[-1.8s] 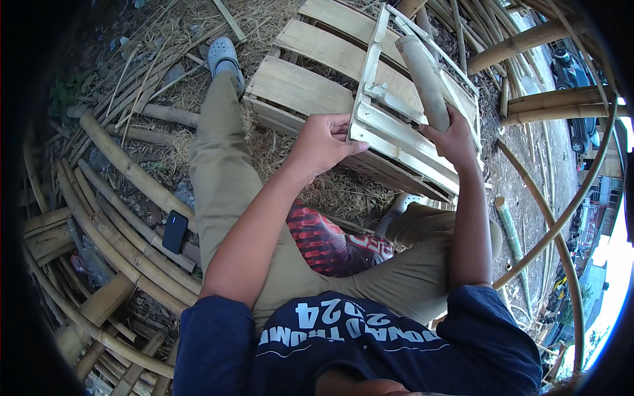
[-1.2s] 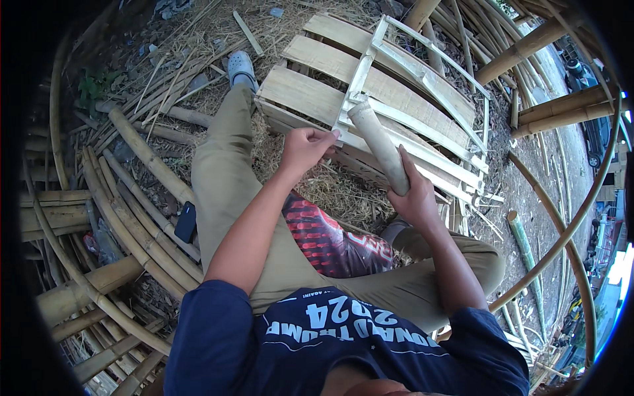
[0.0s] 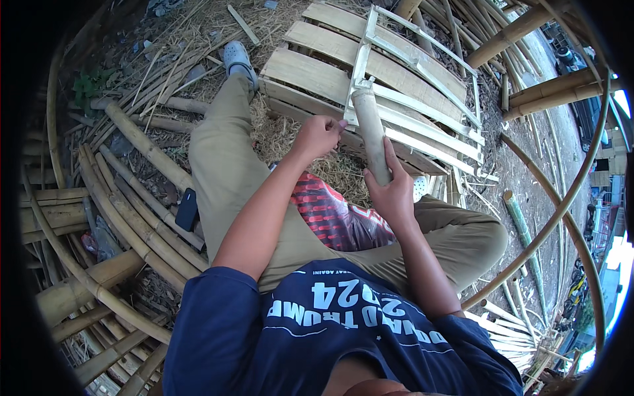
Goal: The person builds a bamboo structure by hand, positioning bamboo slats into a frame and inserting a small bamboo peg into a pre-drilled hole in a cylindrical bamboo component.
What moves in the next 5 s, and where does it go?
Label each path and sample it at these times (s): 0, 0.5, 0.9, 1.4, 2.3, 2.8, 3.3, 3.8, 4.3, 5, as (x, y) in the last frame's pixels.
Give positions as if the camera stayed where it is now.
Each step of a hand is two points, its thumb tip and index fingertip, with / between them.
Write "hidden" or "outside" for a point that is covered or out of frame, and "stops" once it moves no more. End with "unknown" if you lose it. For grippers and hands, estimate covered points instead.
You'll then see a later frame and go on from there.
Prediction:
short thick bamboo tube: (371, 136) (424, 118) (374, 132) (380, 133) (386, 130) (377, 132) (386, 136) (421, 110) (388, 130) (394, 126)
left hand: (344, 121)/(339, 137) (335, 122)/(341, 127) (350, 108)/(354, 122) (355, 119)/(357, 134) (356, 119)/(353, 131) (354, 124)/(349, 135) stops
right hand: (368, 172)/(388, 136) (385, 160)/(419, 126) (368, 162)/(393, 134) (371, 164)/(394, 136) (377, 163)/(398, 134) (376, 164)/(395, 131) (387, 162)/(408, 132) (393, 158)/(417, 125) (389, 162)/(406, 128) (389, 161)/(411, 123)

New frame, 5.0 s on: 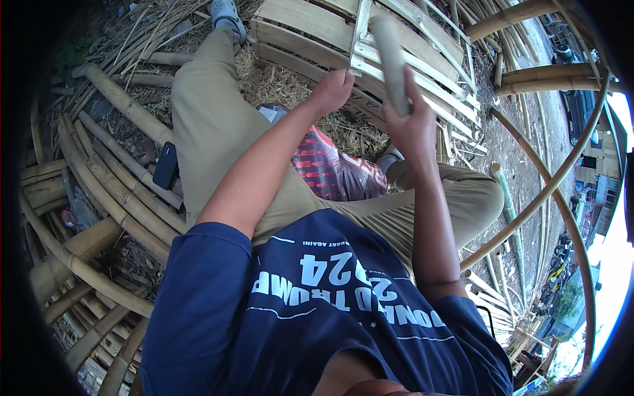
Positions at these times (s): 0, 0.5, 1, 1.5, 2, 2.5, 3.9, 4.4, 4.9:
short thick bamboo tube: (392, 67) (418, 79) (449, 81) (393, 68) (407, 59) (400, 64) (394, 65) (394, 65) (383, 104)
bamboo slat frame: (418, 49) (416, 45) (406, 39) (410, 41) (414, 45) (416, 53) (407, 59) (406, 58) (413, 57)
left hand: (350, 72)/(345, 82) (372, 67)/(363, 76) (404, 69)/(394, 84) (361, 83)/(356, 94) (347, 100)/(337, 112) (337, 118)/(328, 131) (344, 86)/(342, 88) (341, 86)/(338, 89) (346, 79)/(347, 77)
right hand: (386, 101)/(409, 67) (407, 100)/(429, 77) (443, 101)/(456, 81) (388, 96)/(409, 67) (407, 90)/(424, 65) (409, 93)/(420, 79) (397, 95)/(409, 81) (397, 97)/(411, 82) (378, 141)/(402, 106)

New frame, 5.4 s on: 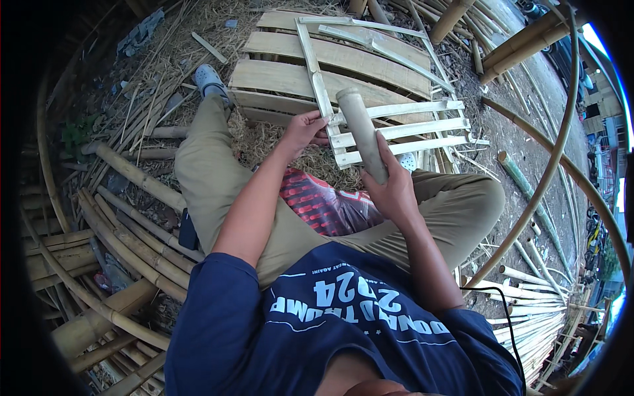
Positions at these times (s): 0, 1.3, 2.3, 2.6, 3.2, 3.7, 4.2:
short thick bamboo tube: (363, 136) (352, 143) (360, 140) (367, 137) (402, 118) (372, 136) (409, 138)
left hand: (328, 119)/(332, 115) (328, 117)/(325, 124) (328, 115)/(331, 122) (328, 115)/(329, 122) (376, 165)/(385, 150) (337, 146)/(341, 143) (310, 101)/(306, 115)
right hand: (367, 174)/(384, 131) (355, 179)/(369, 140) (355, 175)/(377, 140) (359, 169)/(382, 136) (391, 151)/(417, 118) (372, 173)/(387, 131) (388, 158)/(405, 160)

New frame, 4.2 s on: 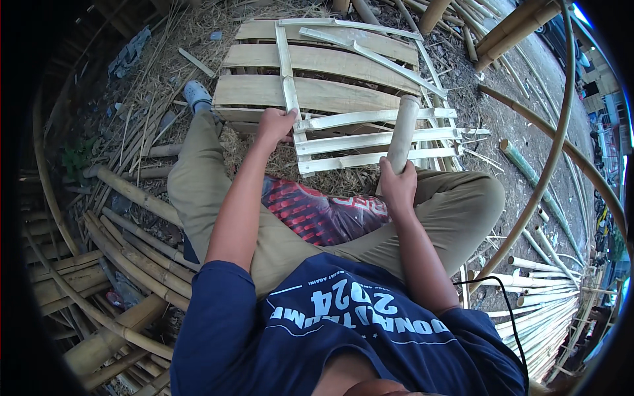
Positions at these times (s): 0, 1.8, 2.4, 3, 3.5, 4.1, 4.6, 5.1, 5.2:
short thick bamboo tube: (401, 139) (432, 145) (433, 130) (422, 122) (337, 169) (358, 151) (340, 170) stops
bamboo slat frame: (365, 85) (370, 88) (359, 71) (350, 91) (351, 93) (354, 88) stops
left hand: (298, 110)/(295, 124) (313, 119)/(312, 109) (307, 114)/(304, 101) (295, 120)/(297, 131) (294, 111)/(296, 128) (292, 110)/(297, 126) (298, 120)/(297, 133) (317, 147)/(312, 151) (315, 147)/(312, 152)
right hand: (380, 162)/(400, 162) (411, 146)/(415, 149) (415, 135)/(416, 135) (402, 135)/(410, 138) (343, 206)/(359, 185) (347, 198)/(368, 182) (340, 208)/(358, 192) stops

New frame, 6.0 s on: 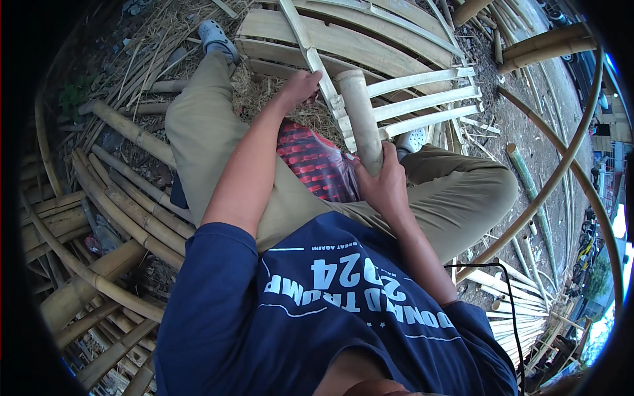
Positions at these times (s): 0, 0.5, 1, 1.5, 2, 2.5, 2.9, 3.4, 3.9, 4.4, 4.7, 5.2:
short thick bamboo tube: (362, 122) (366, 120) (385, 112) (404, 108) (468, 41) (400, 25) (367, 47) (357, 62) (358, 52) (351, 49) (344, 54) (361, 38)
bamboo slat frame: (388, 53) (394, 54) (395, 58) (389, 49) (383, 37) (386, 41) (384, 38) (377, 39) (379, 36) (383, 41) (384, 38) (383, 35)
left hand: (324, 70)/(318, 89) (331, 71)/(328, 91) (334, 67)/(325, 89) (323, 56)/(319, 79) (313, 66)/(310, 84) (312, 93)/(310, 98) (318, 83)/(320, 89) (303, 78)/(308, 88) (301, 76)/(313, 98) (298, 70)/(295, 85) (298, 69)/(293, 83) (293, 65)/(289, 77)
right hand: (358, 162)/(377, 150) (359, 155)/(378, 148) (366, 154)/(389, 146) (382, 142)/(399, 140) (453, 54)/(454, 62) (402, 61)/(402, 47) (384, 76)/(385, 60) (378, 77)/(379, 63) (377, 75)/(380, 55) (374, 71)/(381, 52) (365, 82)/(371, 63) (378, 70)/(386, 52)

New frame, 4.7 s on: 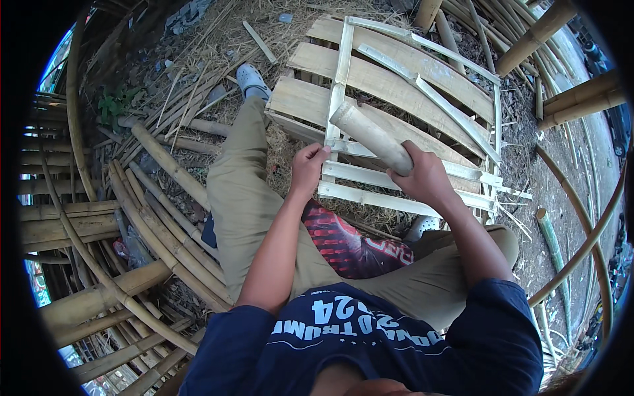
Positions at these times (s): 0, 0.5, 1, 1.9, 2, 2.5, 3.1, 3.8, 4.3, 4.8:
short thick bamboo tube: (373, 139) (391, 126) (394, 123) (370, 131) (370, 131) (362, 124) (358, 119) (357, 130) (380, 155) (370, 144)
left hand: (327, 148)/(321, 163) (322, 145)/(317, 158) (394, 202)/(407, 158) (397, 205)/(412, 159) (399, 206)/(413, 159) (400, 206)/(413, 160) (399, 202)/(412, 161) stops
right hand: (392, 174)/(401, 150) (405, 168)/(417, 144) (415, 156)/(422, 133) (405, 143)/(402, 124) (404, 143)/(401, 125) (395, 121)/(387, 108) (395, 116)/(389, 101) (398, 115)/(388, 105) (399, 128)/(389, 117) (393, 120)/(385, 105)

